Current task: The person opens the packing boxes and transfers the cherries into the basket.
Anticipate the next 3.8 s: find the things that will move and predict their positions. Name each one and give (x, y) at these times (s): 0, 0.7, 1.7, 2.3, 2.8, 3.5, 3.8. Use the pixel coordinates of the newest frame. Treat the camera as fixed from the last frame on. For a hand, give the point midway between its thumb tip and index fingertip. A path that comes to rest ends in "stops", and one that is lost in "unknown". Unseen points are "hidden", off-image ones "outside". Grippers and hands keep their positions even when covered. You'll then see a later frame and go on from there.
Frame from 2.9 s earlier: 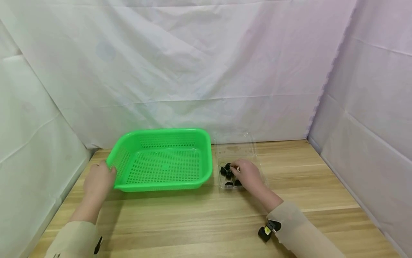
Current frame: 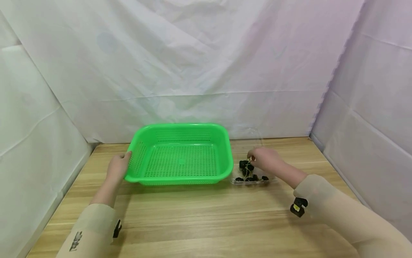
pair of dark cherries: (245, 164) (244, 163) (245, 156) (237, 145) (227, 146) (218, 149) (215, 151)
right hand: (251, 162) (250, 162) (250, 151) (242, 140) (230, 139) (219, 144) (216, 146)

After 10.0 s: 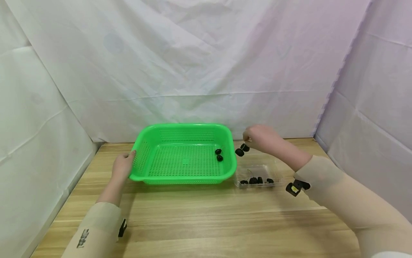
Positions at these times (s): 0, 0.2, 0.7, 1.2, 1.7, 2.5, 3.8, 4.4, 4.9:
pair of dark cherries: (242, 150) (241, 149) (232, 149) (226, 152) (219, 158) (214, 163) stops
right hand: (247, 144) (244, 143) (237, 143) (229, 146) (222, 151) (216, 157) (217, 159) (224, 157) (234, 158)

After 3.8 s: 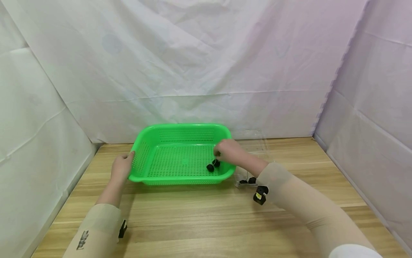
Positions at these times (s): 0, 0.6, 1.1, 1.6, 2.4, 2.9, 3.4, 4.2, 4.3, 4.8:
pair of dark cherries: (248, 181) (248, 181) (248, 181) (248, 181) (248, 181) (248, 183) (248, 183) (249, 170) (250, 167) (249, 160)
right hand: (216, 159) (224, 157) (233, 157) (244, 162) (250, 174) (249, 175) (251, 174) (255, 166) (256, 164) (256, 155)

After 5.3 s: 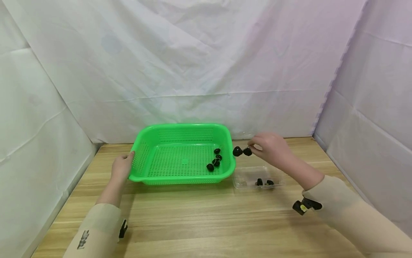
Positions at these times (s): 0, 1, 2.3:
pair of dark cherries: (243, 151) (222, 150) (212, 153)
right hand: (251, 147) (228, 144) (215, 146)

